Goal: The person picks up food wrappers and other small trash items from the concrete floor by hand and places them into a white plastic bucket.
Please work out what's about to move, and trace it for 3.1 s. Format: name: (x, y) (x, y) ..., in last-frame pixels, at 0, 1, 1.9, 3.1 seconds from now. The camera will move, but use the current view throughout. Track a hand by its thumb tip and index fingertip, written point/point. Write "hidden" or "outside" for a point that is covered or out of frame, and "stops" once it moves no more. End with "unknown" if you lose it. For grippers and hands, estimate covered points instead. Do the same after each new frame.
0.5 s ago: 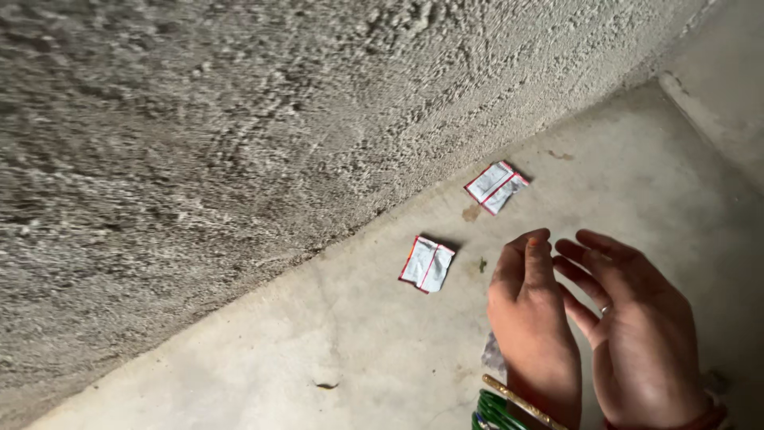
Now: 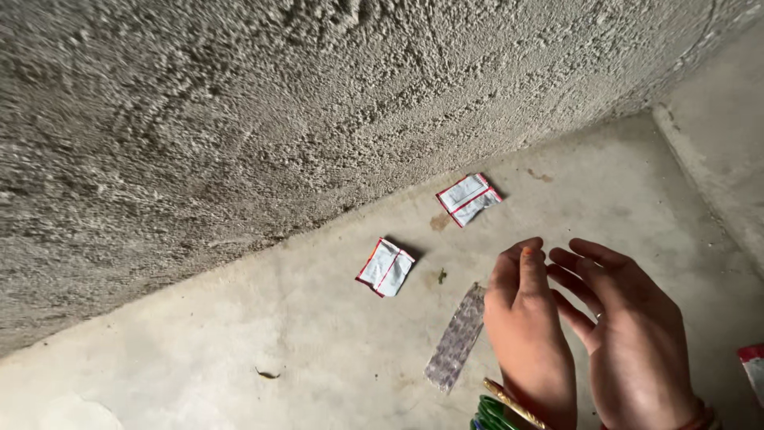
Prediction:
white wrapper with red edges: (469, 199) (469, 199) (469, 199) (474, 231)
left hand: (529, 254)/(538, 247) (483, 233)/(473, 224) (471, 224)/(446, 224) (457, 233)/(448, 225)
right hand: (596, 269)/(576, 248) (519, 239)/(514, 226) (487, 208)/(510, 185) (508, 229)/(506, 215)

